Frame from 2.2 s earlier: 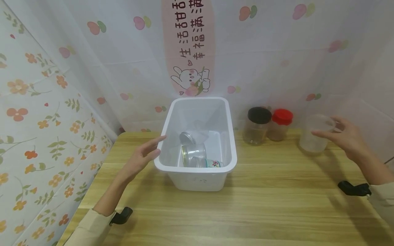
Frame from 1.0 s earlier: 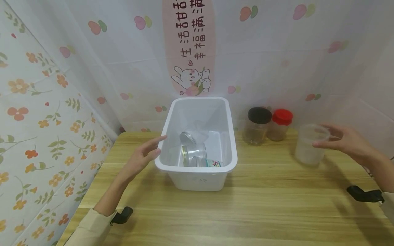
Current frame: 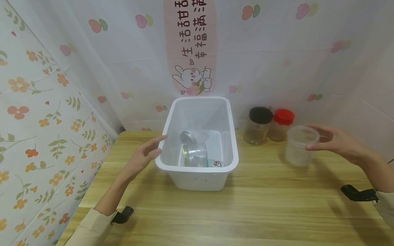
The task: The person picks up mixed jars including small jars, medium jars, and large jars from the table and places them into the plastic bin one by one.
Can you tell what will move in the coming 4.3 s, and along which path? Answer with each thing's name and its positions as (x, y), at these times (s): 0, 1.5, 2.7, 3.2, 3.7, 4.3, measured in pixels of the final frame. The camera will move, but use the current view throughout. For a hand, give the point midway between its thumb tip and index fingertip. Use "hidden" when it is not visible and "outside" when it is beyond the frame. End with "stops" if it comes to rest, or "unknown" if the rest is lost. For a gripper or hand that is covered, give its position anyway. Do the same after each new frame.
translucent white plastic jar: (300, 146) (283, 138) (270, 132) (266, 129) (265, 125) (263, 122)
right hand: (309, 137) (290, 131) (276, 125) (271, 122) (271, 117) (267, 113)

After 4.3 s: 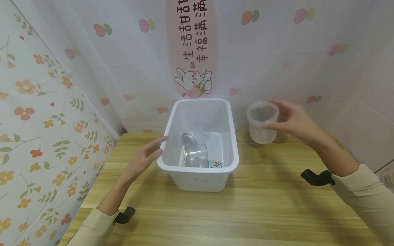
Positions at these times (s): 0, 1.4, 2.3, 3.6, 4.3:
translucent white plastic jar: (262, 123) (249, 111) (240, 108) (218, 104) (205, 114)
right hand: (267, 115) (250, 108) (239, 107) (219, 101) (203, 111)

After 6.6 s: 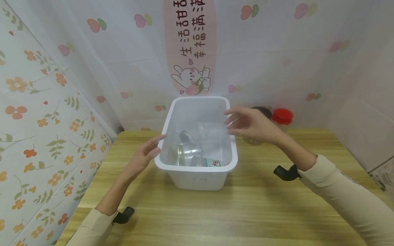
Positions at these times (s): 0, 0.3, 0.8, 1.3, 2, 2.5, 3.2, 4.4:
right hand: (229, 125) (234, 127) (244, 131) (253, 133) (266, 135) (272, 136) (284, 133) (296, 125)

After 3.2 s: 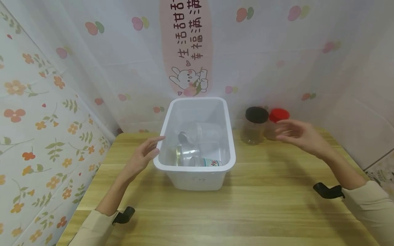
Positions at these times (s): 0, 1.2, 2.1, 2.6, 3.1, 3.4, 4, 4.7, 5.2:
clear jar with red lid: (276, 124) (276, 124) (276, 124) (276, 124) (276, 124) (276, 124) (279, 126) (283, 129) (279, 131)
right hand: (281, 133) (293, 124) (290, 112) (286, 113) (279, 113) (279, 115) (283, 117) (289, 120) (286, 123)

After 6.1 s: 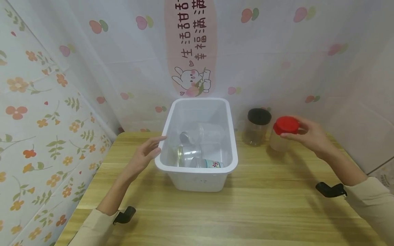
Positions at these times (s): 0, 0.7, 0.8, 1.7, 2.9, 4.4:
clear jar with red lid: (282, 134) (280, 135) (280, 136) (272, 141) (260, 135) (251, 125)
right hand: (287, 127) (285, 127) (284, 128) (276, 133) (263, 129) (248, 120)

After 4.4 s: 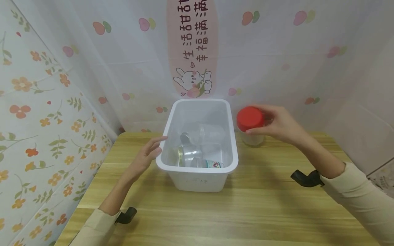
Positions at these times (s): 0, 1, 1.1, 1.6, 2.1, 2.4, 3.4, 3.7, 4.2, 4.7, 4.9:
clear jar with red lid: (251, 126) (243, 117) (242, 117) (238, 113) (232, 111) (226, 111) (215, 122) (213, 126) (208, 135) (203, 147) (203, 147)
right hand: (249, 120) (237, 112) (236, 110) (233, 107) (227, 105) (220, 105) (207, 118) (205, 121) (199, 132) (199, 137) (204, 134)

